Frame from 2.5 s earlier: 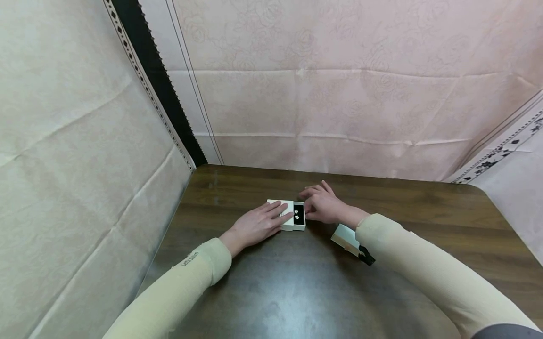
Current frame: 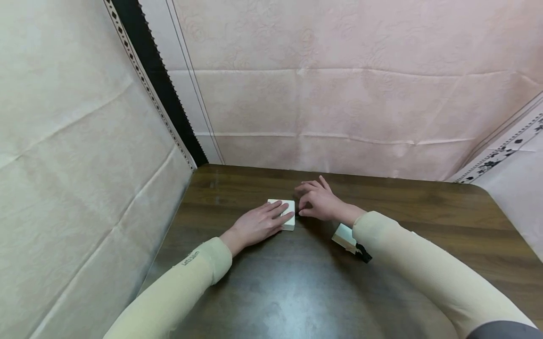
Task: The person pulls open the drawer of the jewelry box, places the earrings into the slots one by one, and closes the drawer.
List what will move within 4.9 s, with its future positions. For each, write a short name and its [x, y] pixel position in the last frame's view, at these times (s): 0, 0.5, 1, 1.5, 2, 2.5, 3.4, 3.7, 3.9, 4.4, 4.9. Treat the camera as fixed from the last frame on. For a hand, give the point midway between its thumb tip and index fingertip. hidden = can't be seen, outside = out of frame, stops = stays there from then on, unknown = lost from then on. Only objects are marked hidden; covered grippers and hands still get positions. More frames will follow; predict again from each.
light blue drawer jewelry box: [346, 239] [346, 239] [346, 239] [346, 239] [346, 239] [346, 239] [364, 237] [364, 236] [364, 236] [362, 233] [355, 230]
left hand: [286, 221] [286, 221] [286, 221] [286, 219] [289, 220] [286, 224] [283, 229] [283, 231] [284, 233] [287, 238] [290, 241]
right hand: [299, 215] [295, 217] [296, 217] [311, 213] [329, 214] [342, 226] [350, 237] [350, 239] [350, 238] [348, 236] [340, 233]

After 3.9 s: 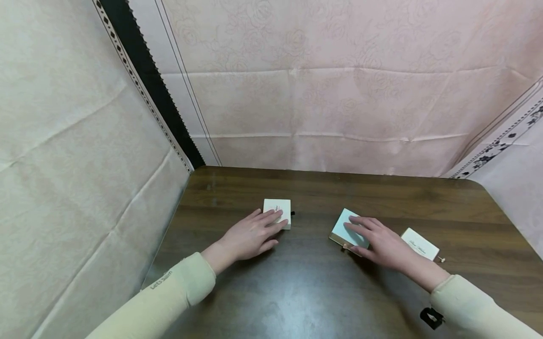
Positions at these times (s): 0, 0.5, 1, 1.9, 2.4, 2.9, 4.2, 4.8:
light blue drawer jewelry box: [352, 233] [350, 230] [342, 226] [336, 221] [336, 220] [335, 220] [333, 216] [334, 215]
left hand: [281, 232] [284, 238] [286, 241] [290, 240] [293, 240] [297, 244] [296, 252] [299, 255]
right hand: [346, 236] [344, 234] [336, 231] [331, 222] [325, 224] [324, 222] [332, 222] [328, 219]

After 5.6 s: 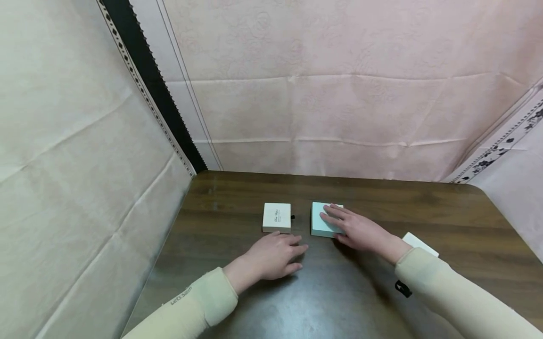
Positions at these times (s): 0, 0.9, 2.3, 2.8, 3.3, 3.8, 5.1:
left hand: [302, 257] [316, 248] [339, 225] unknown
right hand: [327, 225] [335, 220] [358, 219] [354, 220] [347, 220] [345, 222] [353, 222]

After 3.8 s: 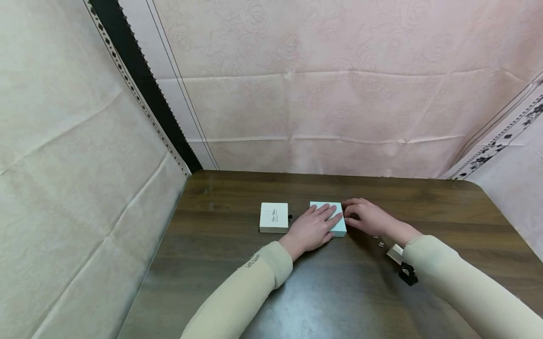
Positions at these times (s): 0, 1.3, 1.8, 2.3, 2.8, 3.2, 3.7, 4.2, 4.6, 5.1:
right hand: [342, 221] [350, 221] [360, 222] [363, 221] [365, 221] [365, 221] [365, 220] [375, 227] [377, 234] [376, 235]

